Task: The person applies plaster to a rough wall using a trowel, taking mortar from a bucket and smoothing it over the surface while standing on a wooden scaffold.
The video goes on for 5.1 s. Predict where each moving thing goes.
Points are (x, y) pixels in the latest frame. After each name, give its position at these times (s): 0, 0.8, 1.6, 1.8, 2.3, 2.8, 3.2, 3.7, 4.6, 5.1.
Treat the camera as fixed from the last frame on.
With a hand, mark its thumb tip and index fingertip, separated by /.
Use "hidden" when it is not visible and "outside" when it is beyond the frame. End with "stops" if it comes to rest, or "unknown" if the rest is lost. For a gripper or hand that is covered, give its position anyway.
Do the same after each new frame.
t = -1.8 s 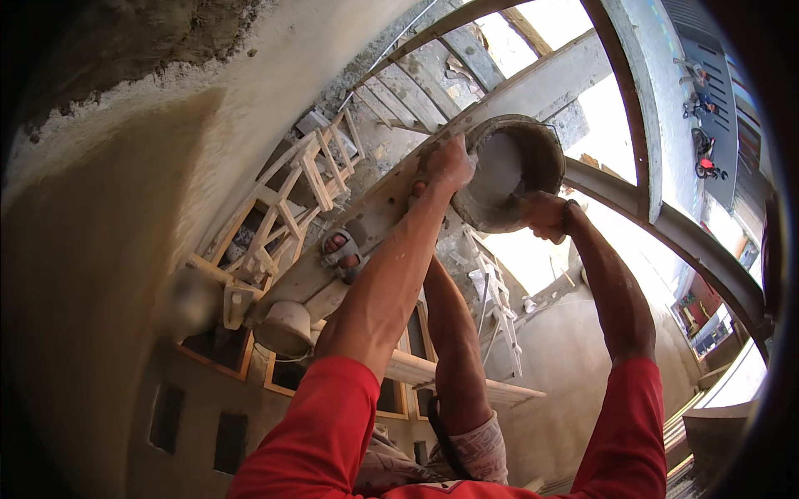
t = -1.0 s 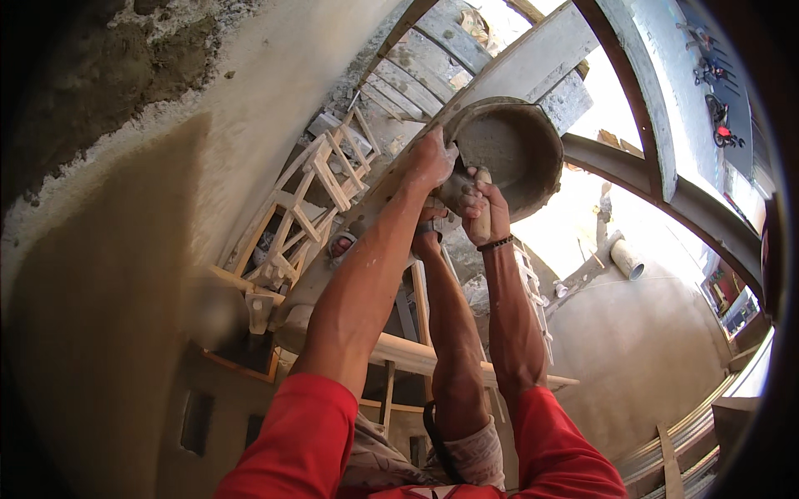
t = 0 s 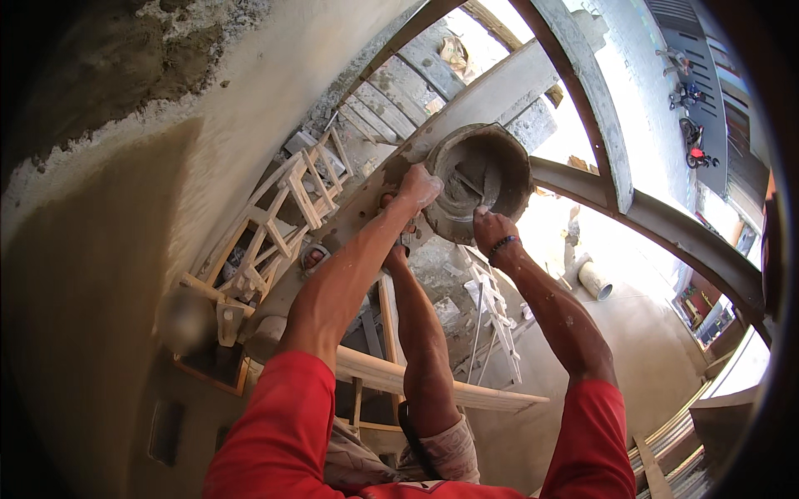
dark mortar bucket: (478, 181) (372, 256) (296, 407) (266, 434) (212, 490) outside outside outside outside outside
metal trowel with wooden handle: (489, 191) (372, 242) hidden hidden hidden hidden hidden hidden hidden hidden
left hand: (436, 182)/(431, 180) (322, 283)/(308, 259) (271, 437)/(247, 393) (251, 448)/(207, 404) (224, 487)/(196, 456) outside outside outside outside outside
right hand: (484, 225)/(486, 218) (398, 274)/(400, 261) (434, 465)/(435, 432) (370, 468)/(375, 443) outside outside unknown

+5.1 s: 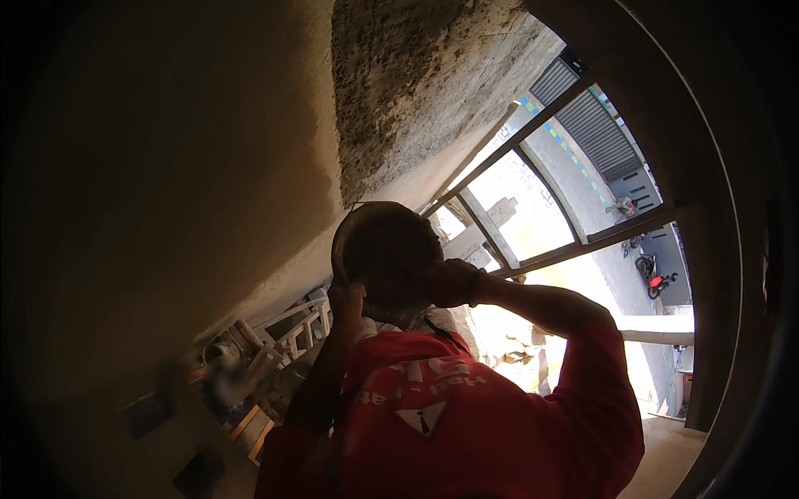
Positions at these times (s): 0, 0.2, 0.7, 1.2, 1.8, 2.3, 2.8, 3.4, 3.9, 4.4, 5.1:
dark mortar bucket: (386, 259) (392, 262) (395, 249) (393, 249) (403, 243) (428, 223) (451, 204) (423, 210) (415, 210) (418, 209) (407, 204)
metal trowel with wooden handle: hidden hidden hidden hidden (444, 221) hidden hidden (440, 192) (430, 180) (436, 214) (430, 215)
left hand: (360, 290)/(355, 272) (366, 292)/(360, 273) (369, 280)/(362, 263) (369, 281)/(354, 252) (376, 270)/(370, 254) (412, 251)/(402, 241) (435, 232)/(428, 224) (412, 234)/(391, 219) (401, 237)/(382, 233) (405, 232)/(386, 224) (399, 238)/(386, 224)
right hand: (431, 297)/(425, 288) (433, 287)/(431, 285) (419, 272)/(418, 264) (429, 290)/(428, 282) (450, 232)/(449, 226) (474, 248)/(467, 243) (468, 210)/(467, 206) (460, 186)/(455, 182) (445, 179)/(441, 172) (457, 219)/(456, 217) (455, 208)/(451, 208)

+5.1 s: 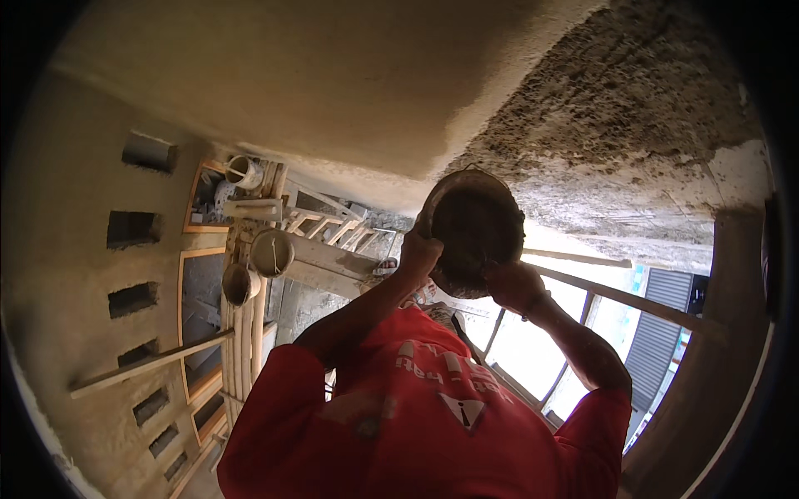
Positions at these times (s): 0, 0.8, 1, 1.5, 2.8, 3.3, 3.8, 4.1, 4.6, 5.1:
dark mortar bucket: (471, 232) (477, 227) (476, 222) (475, 222) (499, 233) (502, 231) (459, 233) (423, 253) (447, 247) (515, 242)
metal trowel with wooden handle: (476, 259) (476, 249) (470, 236) (491, 236) (523, 240) (501, 247) (489, 251) (495, 216) (512, 229) (511, 239)
left hand: (436, 247)/(440, 226) (436, 237)/(441, 217) (433, 237)/(438, 217) (436, 240)/(436, 222) (468, 245)/(465, 222) (469, 250)/(463, 218) (431, 258)/(425, 241) (404, 278)/(395, 262) (420, 270)/(413, 247) (482, 255)/(483, 224)
right hand: (497, 278)/(496, 274) (483, 279)/(487, 269) (495, 267)/(501, 259) (522, 272)/(526, 258) (542, 253)/(540, 246) (531, 271)/(529, 258) (536, 266)/(531, 254) (535, 220)/(532, 216) (552, 249)/(549, 238) (524, 278)/(524, 274)

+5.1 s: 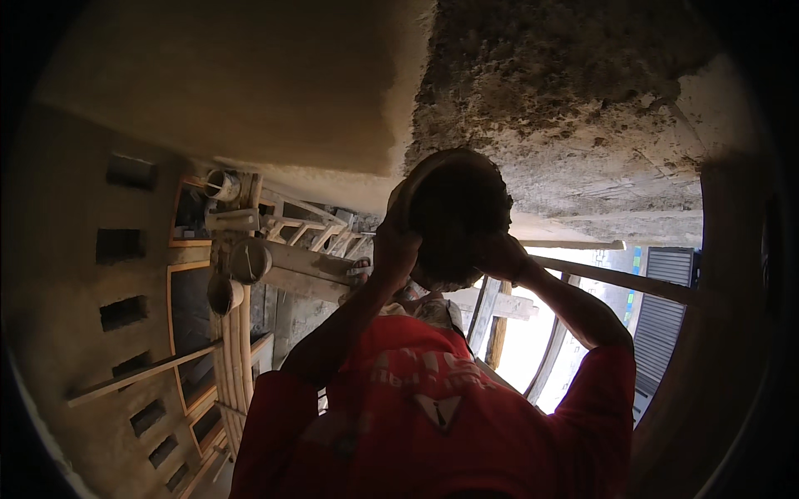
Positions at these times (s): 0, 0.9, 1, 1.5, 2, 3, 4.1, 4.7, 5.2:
dark mortar bucket: (451, 217) (398, 239) (397, 240) (423, 225) (452, 207) (409, 215) (463, 198) (424, 210) (449, 200)
metal trowel with wooden handle: (449, 215) (451, 234) (469, 178) (473, 197) (507, 147) (594, 8) (466, 212) (581, 51) (504, 188)
left hand: (414, 235)/(413, 202) (374, 256)/(369, 239) (369, 255)/(365, 241) (392, 244)/(380, 208) (408, 230)/(408, 197) (371, 244)/(366, 216) (416, 219)/(416, 181) (383, 240)/(379, 202) (407, 223)/(403, 172)
right hand: (475, 258)/(476, 254) (498, 232)/(495, 225) (512, 185)/(510, 182) (510, 217)/(504, 208) (478, 253)/(476, 243) (646, 49)/(638, 36) (513, 246)/(509, 225) (633, 104)/(628, 94) (537, 202)/(533, 194)

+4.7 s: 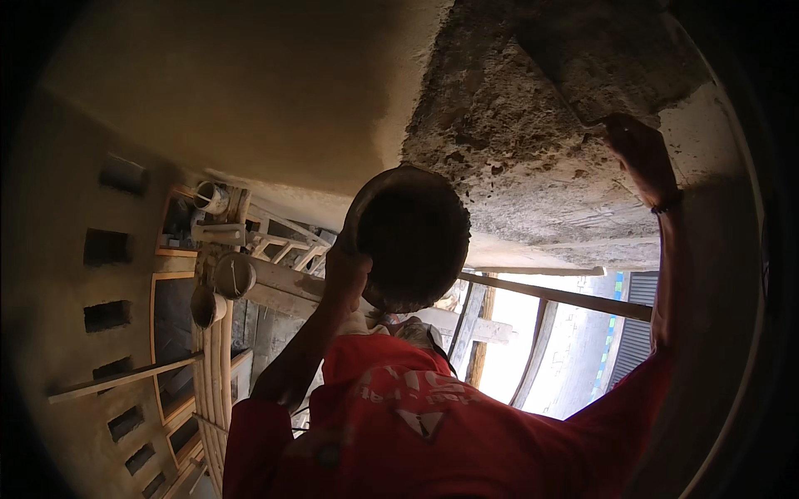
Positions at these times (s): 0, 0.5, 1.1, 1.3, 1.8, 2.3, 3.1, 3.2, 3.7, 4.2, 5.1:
dark mortar bucket: (406, 237) (430, 229) (435, 215) (424, 206) (390, 211) (409, 218) (439, 208) (438, 205) (407, 204) (405, 214) (464, 219)
metal trowel with wooden handle: (559, 87) (482, 217) (449, 215) (437, 214) (472, 104) (483, 166) (440, 206) (435, 210) (487, 190) (576, 23) (513, 146)
left hand: (367, 264)/(364, 229) (390, 249)/(388, 201) (389, 235)/(387, 201) (379, 228)/(378, 202) (346, 251)/(345, 217) (367, 241)/(364, 204) (387, 228)/(385, 185) (382, 227)/(383, 193) (357, 231)/(358, 201) (354, 253)/(354, 214) (419, 238)/(419, 191)
right hand: (605, 136)/(602, 127) (512, 230)/(508, 223) (469, 260)/(469, 250) (495, 243)/(494, 229) (565, 120)/(554, 100) (553, 211)/(543, 181) (469, 251)/(468, 238) (485, 246)/(483, 230) (609, 226)/(603, 182) (629, 92)/(626, 63) (480, 257)/(478, 248)

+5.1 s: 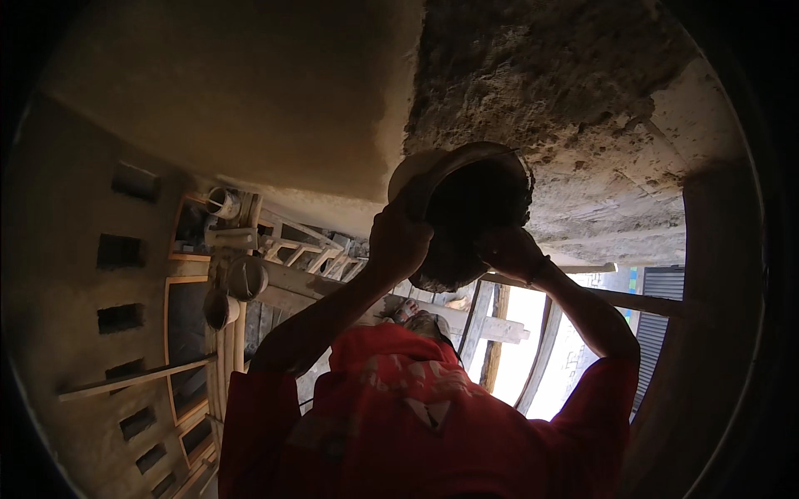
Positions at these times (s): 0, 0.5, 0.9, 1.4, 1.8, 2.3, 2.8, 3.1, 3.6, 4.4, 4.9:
dark mortar bucket: (461, 213) (449, 193) (414, 205) (435, 209) (457, 204) (450, 196) (425, 184) (406, 197) (388, 220) (360, 237) (365, 239)
metal trowel with wooden handle: (503, 138) (472, 200) (515, 157) (512, 178) (477, 192) (441, 208) (460, 166) (487, 152) (523, 39) (503, 72) (556, 27)
left hand: (417, 232)/(417, 186) (397, 217)/(398, 185) (366, 236)/(363, 208) (391, 228)/(390, 189) (417, 218)/(415, 172) (397, 214)/(397, 172) (371, 213)/(370, 181) (353, 226)/(348, 197) (345, 252)/(339, 226) (324, 271)/(319, 255) (330, 268)/(324, 258)
right hand: (481, 252)/(480, 243) (531, 238)/(528, 219) (600, 167)/(591, 156) (573, 223)/(565, 197) (509, 218)/(506, 213) (476, 246)/(474, 233) (554, 217)/(554, 182) (596, 183)/(576, 134) (598, 107)/(594, 74) (562, 104)/(558, 85) (634, 93)/(631, 57)

